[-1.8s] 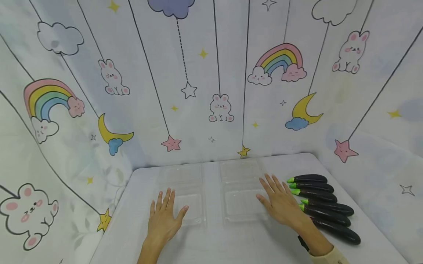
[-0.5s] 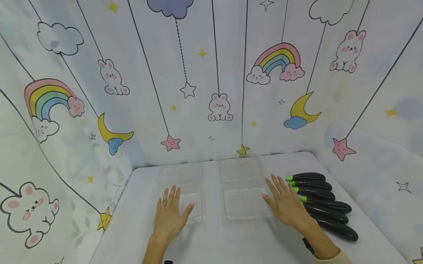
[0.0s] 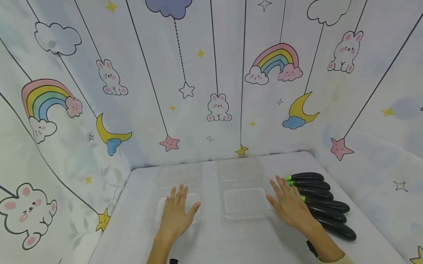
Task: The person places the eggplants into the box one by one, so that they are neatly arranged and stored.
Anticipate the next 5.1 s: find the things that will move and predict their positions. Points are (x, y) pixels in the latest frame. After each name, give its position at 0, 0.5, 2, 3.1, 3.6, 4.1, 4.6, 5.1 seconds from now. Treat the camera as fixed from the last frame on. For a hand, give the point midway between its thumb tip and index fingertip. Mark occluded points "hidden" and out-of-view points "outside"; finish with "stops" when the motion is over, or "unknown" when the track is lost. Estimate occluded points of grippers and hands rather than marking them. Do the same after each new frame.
dark purple eggplant with green stem: (334, 228) (334, 228) (334, 228) (334, 228) (326, 223) (325, 223) (320, 221) (317, 213)
left hand: (193, 196) (200, 196) (215, 193) (219, 194) (219, 196) stops
right hand: (271, 189) (278, 191) (306, 205) (321, 221) (326, 225) (327, 227) (321, 223) (318, 212)

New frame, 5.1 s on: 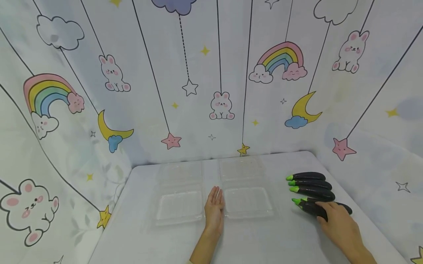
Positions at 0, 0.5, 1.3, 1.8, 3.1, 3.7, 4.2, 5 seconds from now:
dark purple eggplant with green stem: (321, 213) (313, 203) (294, 194) (285, 191) (260, 186) (254, 187) (251, 187) (250, 187)
right hand: (320, 212) (312, 204) (293, 193) (284, 191) (260, 186) (253, 186) stops

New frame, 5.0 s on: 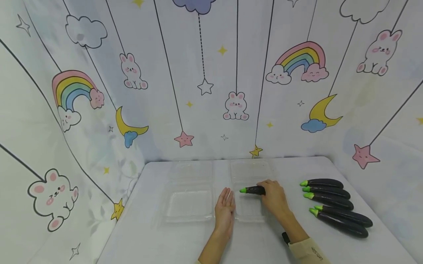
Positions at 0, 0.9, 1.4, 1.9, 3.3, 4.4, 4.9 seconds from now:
right hand: (263, 191) (265, 192) (265, 191) (271, 191) (313, 201) (329, 212) (329, 220)

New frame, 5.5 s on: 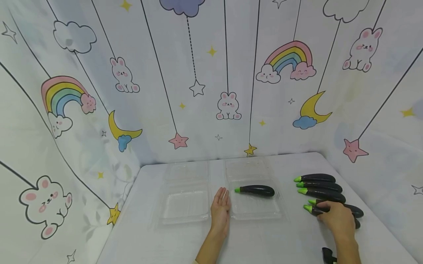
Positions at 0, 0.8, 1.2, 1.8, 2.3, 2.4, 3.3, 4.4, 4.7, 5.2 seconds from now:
dark purple eggplant with green stem: (332, 217) (330, 214) (329, 211) (323, 205) (317, 198) (315, 196) (298, 188) (279, 182) (273, 182) (264, 183)
right hand: (321, 214) (319, 212) (318, 209) (314, 203) (307, 199) (306, 198) (289, 188) (270, 184) (264, 183) (256, 184)

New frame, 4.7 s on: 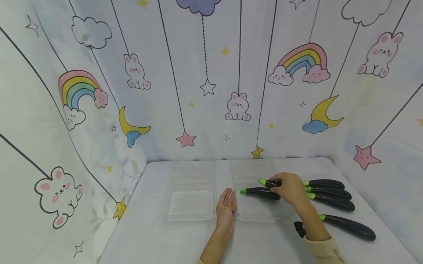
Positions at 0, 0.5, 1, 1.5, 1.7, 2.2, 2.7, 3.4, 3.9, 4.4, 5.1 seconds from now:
dark purple eggplant with green stem: (282, 185) (273, 186) (268, 189) (264, 192) (263, 193) (262, 194) (262, 197) stops
right hand: (272, 186) (264, 187) (259, 190) (256, 194) (255, 195) (254, 197) (255, 200) (254, 200) (253, 197) (254, 193) (263, 193)

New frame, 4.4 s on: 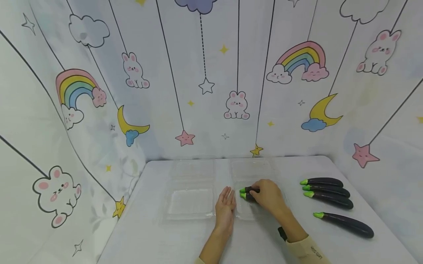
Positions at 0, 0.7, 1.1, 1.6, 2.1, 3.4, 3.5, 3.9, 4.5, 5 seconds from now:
right hand: (253, 191) (262, 191) (268, 191) (277, 193) (285, 196) (309, 206) (311, 206) (318, 209) (330, 213) (336, 220)

